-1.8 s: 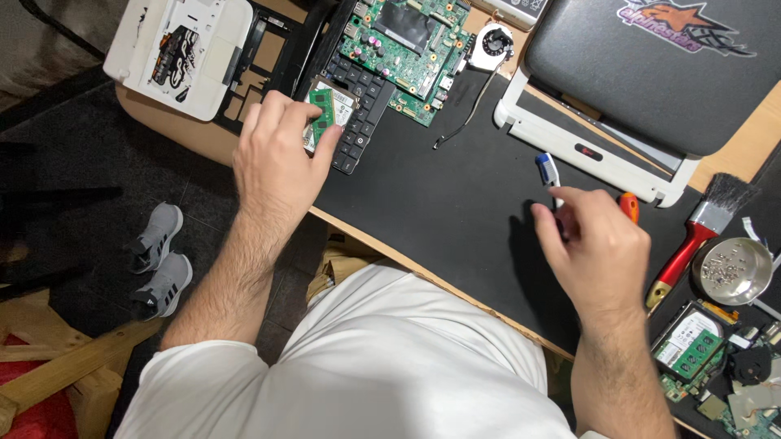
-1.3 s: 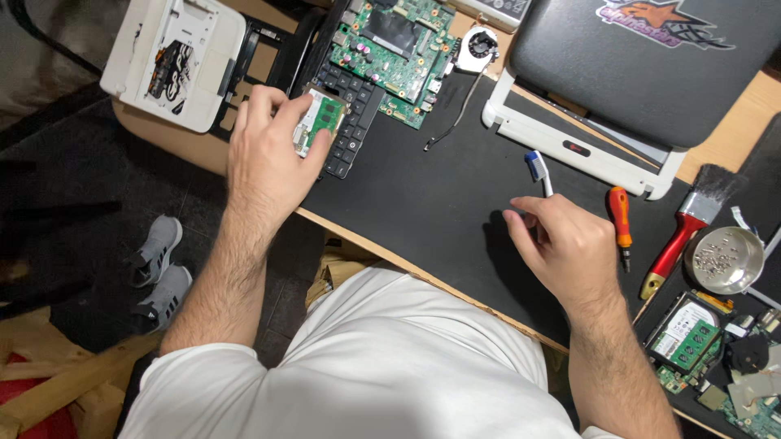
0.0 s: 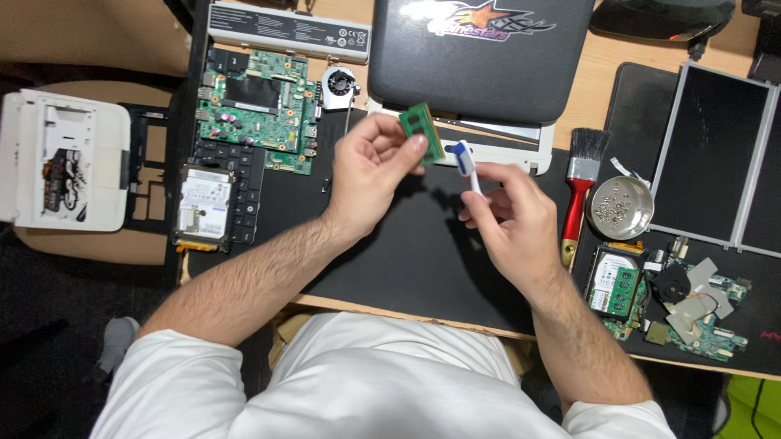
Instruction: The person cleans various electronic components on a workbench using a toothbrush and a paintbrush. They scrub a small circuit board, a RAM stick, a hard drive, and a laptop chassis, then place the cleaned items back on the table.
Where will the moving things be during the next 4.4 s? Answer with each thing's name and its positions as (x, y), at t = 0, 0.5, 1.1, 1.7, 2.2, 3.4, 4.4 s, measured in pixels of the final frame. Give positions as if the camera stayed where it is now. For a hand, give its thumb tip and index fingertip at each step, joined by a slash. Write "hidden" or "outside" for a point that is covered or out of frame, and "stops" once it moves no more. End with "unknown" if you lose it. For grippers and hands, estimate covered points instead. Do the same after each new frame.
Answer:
green RAM stick: (422, 133) (431, 156) (423, 152) (428, 157) (419, 148) (411, 141) (416, 149)
white and pink toothbrush with blue bristles: (473, 184) (456, 180) (454, 177) (451, 174) (447, 175) (442, 175) (453, 161)
left hand: (420, 140)/(417, 130) (429, 165)/(424, 138) (420, 155)/(421, 129) (424, 160)/(425, 130) (418, 148)/(419, 120) (409, 142)/(409, 115) (413, 149)/(414, 124)
right hand: (472, 192)/(475, 165) (457, 194)/(465, 169) (457, 194)/(459, 178) (454, 187)/(452, 179) (451, 190)/(448, 186) (445, 192)/(442, 189) (453, 182)/(452, 175)

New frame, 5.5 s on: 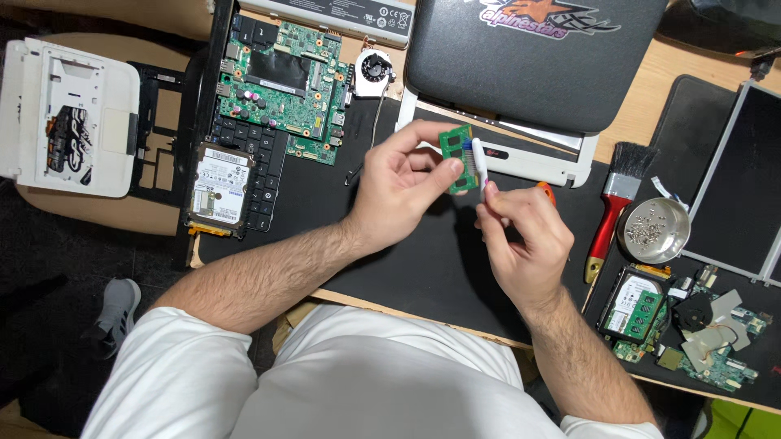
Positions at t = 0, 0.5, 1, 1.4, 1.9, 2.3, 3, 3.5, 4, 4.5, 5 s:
green RAM stick: (459, 160) (451, 148) (469, 176) (473, 174) (449, 147) (451, 154) (467, 170) (469, 178) (453, 152) (465, 170) (450, 151)
white and pink toothbrush with blue bristles: (483, 182) (480, 182) (492, 177) (511, 164) (488, 181) (493, 189) (508, 171) (492, 180) (482, 186) (488, 181) (482, 184)
left hand: (459, 161)/(461, 129) (452, 148)/(453, 116) (469, 177)/(473, 144) (471, 176)/(474, 145) (450, 148)/(451, 119) (452, 155)/(454, 129) (464, 171)/(469, 147) (467, 179)/(473, 154) (453, 153)/(457, 124) (465, 169)/(467, 140) (453, 151)/(453, 121)
right hand: (484, 200)/(483, 196) (481, 201)/(480, 197) (491, 197)/(491, 195) (511, 188)/(510, 180) (487, 199)/(488, 195) (489, 207)/(491, 202) (507, 190)/(506, 184) (491, 197)/(490, 191) (483, 202)/(481, 199) (487, 198)/(486, 194) (482, 201)/(481, 201)

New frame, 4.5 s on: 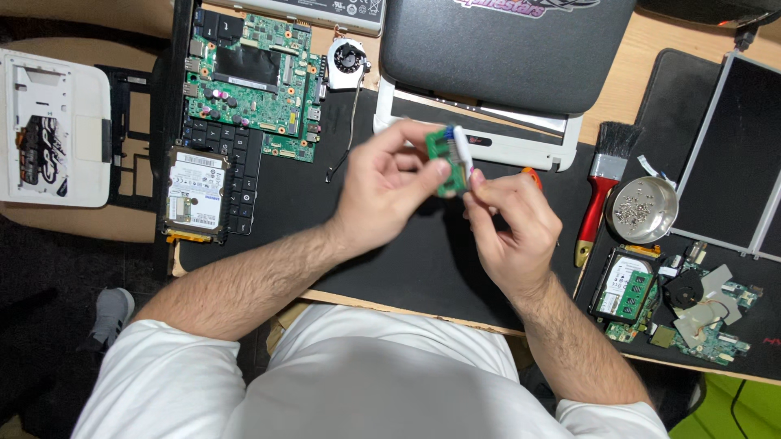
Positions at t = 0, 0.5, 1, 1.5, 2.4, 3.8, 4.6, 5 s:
green RAM stick: (445, 161) (429, 142) (427, 137) (443, 161) (444, 157) (436, 146) (427, 139) (443, 152)
white and pink toothbrush with blue bristles: (470, 171) (464, 175) (469, 166) (468, 169) (475, 162) (466, 169) (466, 177) (490, 155)
left hand: (445, 160)/(446, 130) (431, 142)/(429, 111) (426, 137)/(424, 112) (441, 157)/(443, 132) (438, 157)/(442, 130) (436, 145)/(434, 114) (427, 138)/(429, 113) (440, 156)/(444, 127)
right hand: (470, 189)/(468, 185) (465, 192)/(464, 192) (468, 186)/(469, 184) (471, 187)/(470, 183) (477, 184)/(474, 174) (466, 188)/(465, 186) (470, 192)/(468, 187) (492, 176)/(494, 166)

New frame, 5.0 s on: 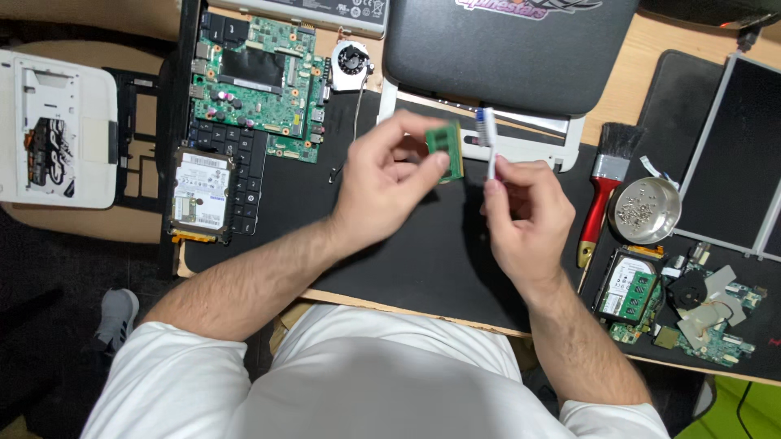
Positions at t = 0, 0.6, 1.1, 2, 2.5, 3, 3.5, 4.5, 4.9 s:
green RAM stick: (445, 152) (475, 175) (446, 145) (439, 143) (443, 150) (437, 143) (438, 145) (450, 161) (445, 154)
white and pink toothbrush with blue bristles: (492, 156) (508, 167) (485, 172) (476, 172) (468, 167) (463, 167) (462, 167) (472, 162) (482, 151)
left hand: (442, 156)/(446, 128) (451, 173)/(458, 122) (439, 148)/(445, 129) (432, 139)/(435, 113) (438, 142)/(443, 116) (433, 138)/(435, 107) (434, 143)/(436, 114) (448, 154)/(449, 126) (441, 147)/(443, 123)
right hand: (494, 176)/(496, 167) (484, 197)/(516, 170) (483, 196)/(494, 177) (476, 195)/(485, 178) (469, 194)/(471, 182) (463, 192)/(462, 187) (461, 189)/(460, 187) (469, 183)/(471, 183) (481, 178)/(480, 174)

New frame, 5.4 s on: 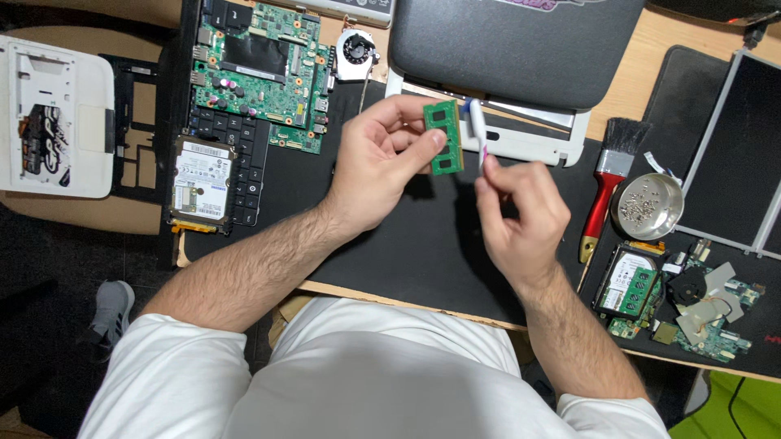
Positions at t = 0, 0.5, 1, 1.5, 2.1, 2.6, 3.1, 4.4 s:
green RAM stick: (444, 138) (434, 126) (432, 123) (445, 134) (450, 148) (448, 144) (435, 128) (442, 135)
white and pink toothbrush with blue bristles: (483, 148) (476, 159) (470, 166) (476, 163) (490, 146) (472, 160) stops
left hand: (439, 133)/(442, 109) (433, 123)/(433, 97) (432, 124)/(429, 98) (443, 133)/(444, 108) (445, 140)/(449, 117) (445, 136)/(448, 108) (434, 123)/(433, 96) (441, 135)/(439, 109)
right hand: (482, 174)/(484, 167) (477, 183)/(479, 177) (476, 187)/(479, 187) (479, 184)/(483, 188) (488, 173)/(491, 165) (471, 184)/(472, 178) (466, 186)/(466, 184) (472, 185)/(476, 191)

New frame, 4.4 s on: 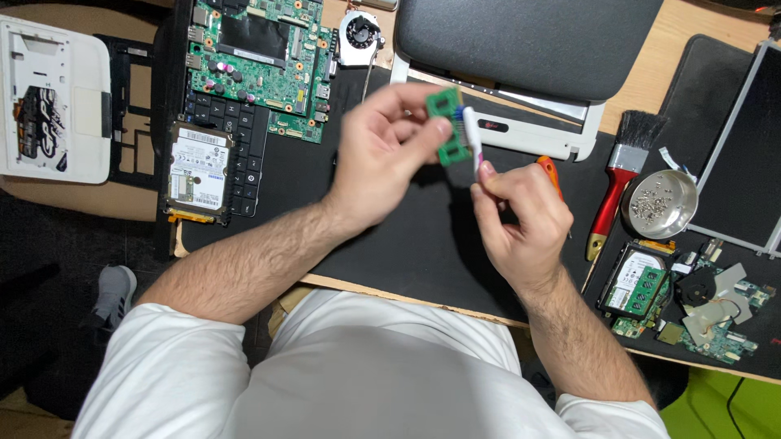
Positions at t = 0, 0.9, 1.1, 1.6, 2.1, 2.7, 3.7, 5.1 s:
green RAM stick: (449, 126) (457, 134) (455, 133) (438, 113) (447, 159) (342, 103) stops
white and pink toothbrush with blue bristles: (480, 155) (502, 129) (490, 143) (482, 153) (516, 149) (468, 169) (460, 174) (462, 180)
left hand: (448, 126)/(447, 97) (451, 131)/(456, 105) (451, 128)/(454, 102) (437, 114)/(433, 95) (435, 162)/(450, 146) (329, 98)/(336, 71) (337, 121)/(333, 89) (299, 174)/(315, 172)
right hand: (480, 179)/(484, 185) (499, 160)/(500, 155) (489, 169)/(492, 163) (485, 174)/(488, 180) (516, 177)/(523, 166) (479, 190)/(481, 184) (471, 192)/(471, 182) (465, 209)/(468, 186)

